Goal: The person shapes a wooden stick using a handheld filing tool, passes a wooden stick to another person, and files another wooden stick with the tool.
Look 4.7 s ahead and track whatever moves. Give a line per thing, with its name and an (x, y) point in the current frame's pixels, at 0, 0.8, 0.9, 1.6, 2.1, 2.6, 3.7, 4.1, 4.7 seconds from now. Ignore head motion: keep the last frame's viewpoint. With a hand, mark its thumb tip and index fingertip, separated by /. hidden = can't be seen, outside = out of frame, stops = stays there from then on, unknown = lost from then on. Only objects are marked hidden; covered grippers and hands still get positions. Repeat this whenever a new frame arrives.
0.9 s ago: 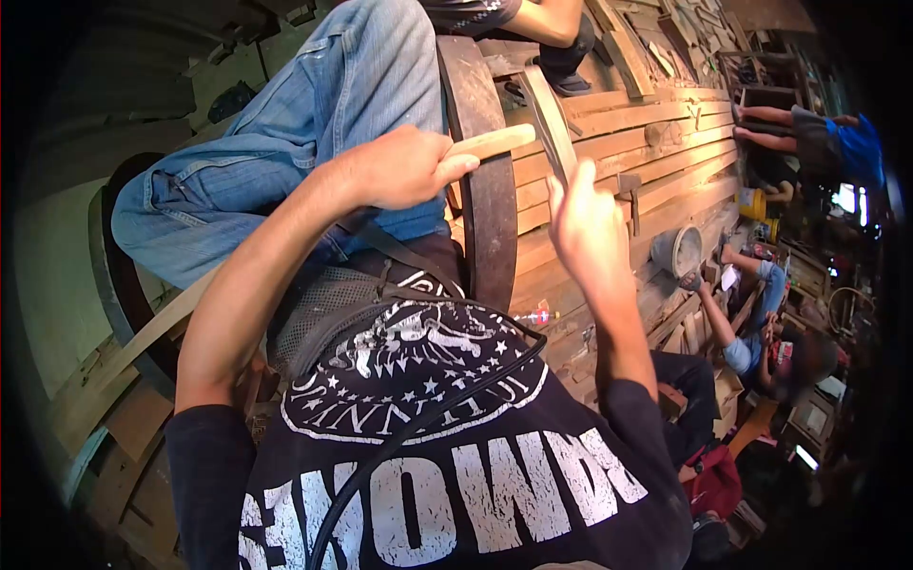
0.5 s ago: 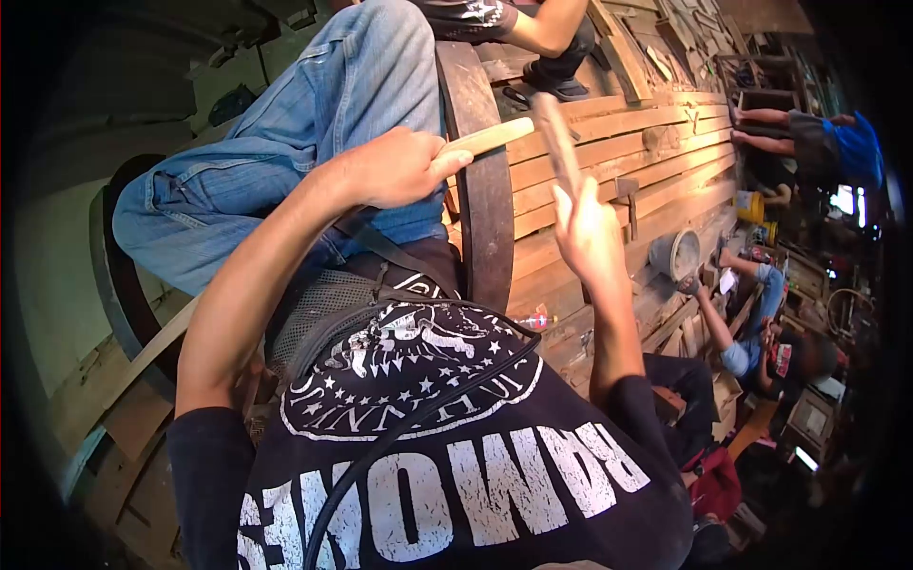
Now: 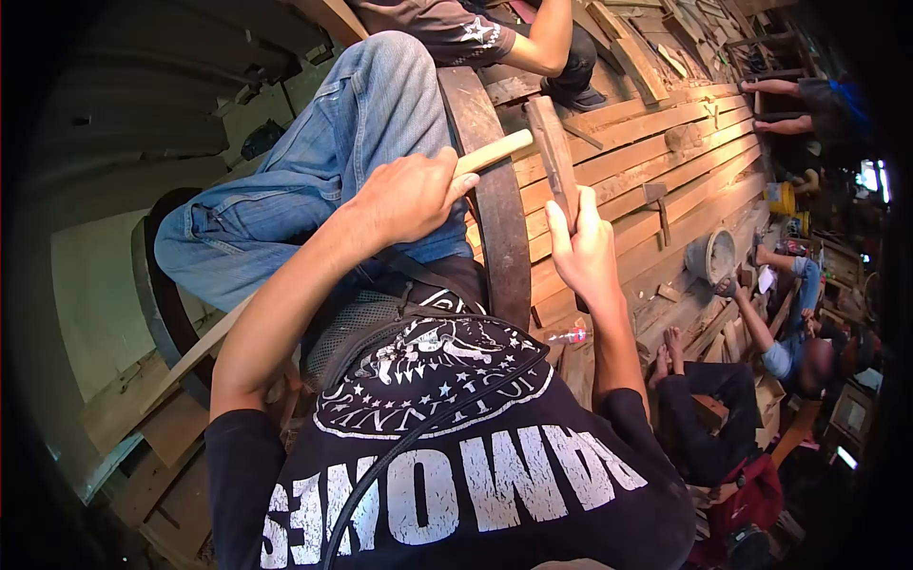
flat handheld filing tool: (556, 162) (541, 153) (537, 136) (544, 163) (531, 131) (542, 169) (545, 159) (537, 146) (575, 176)
left hand: (471, 179)/(441, 173) (477, 179)/(451, 193) (476, 178)/(452, 192) (478, 184)/(454, 193) (479, 183)/(456, 190) (476, 185)/(451, 194) (475, 180)/(449, 193) (476, 182)/(445, 196) (474, 187)/(440, 175)
right hand: (553, 205)/(568, 205) (537, 203)/(565, 208) (541, 193)/(570, 198) (540, 206)/(571, 209) (537, 191)/(565, 192) (540, 211)/(569, 214) (540, 197)/(569, 201) (538, 186)/(567, 192) (572, 213)/(584, 223)

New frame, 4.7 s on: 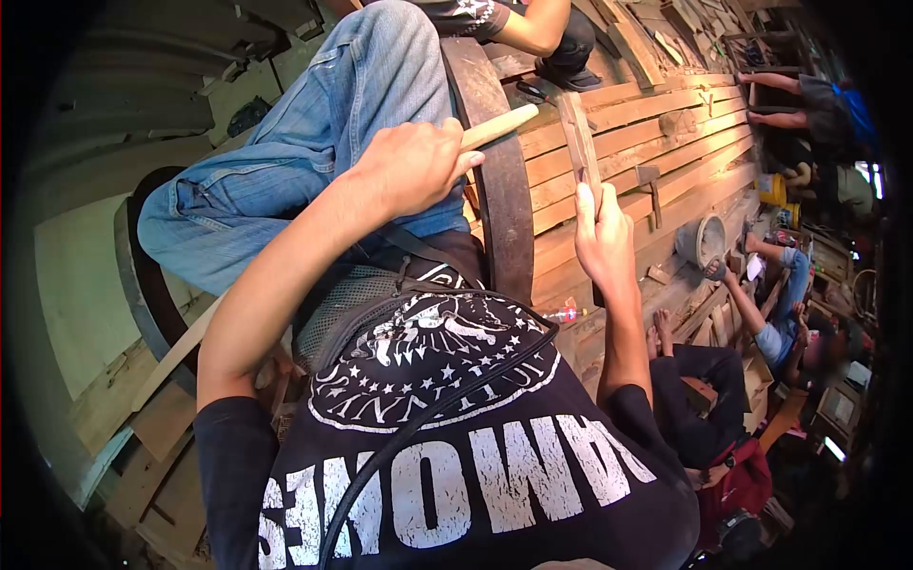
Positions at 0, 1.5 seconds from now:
flat handheld filing tool: (582, 151) (543, 114)
left hand: (481, 158)/(445, 144) (480, 163)/(450, 167)
right hand: (579, 189)/(589, 199) (543, 169)/(570, 173)

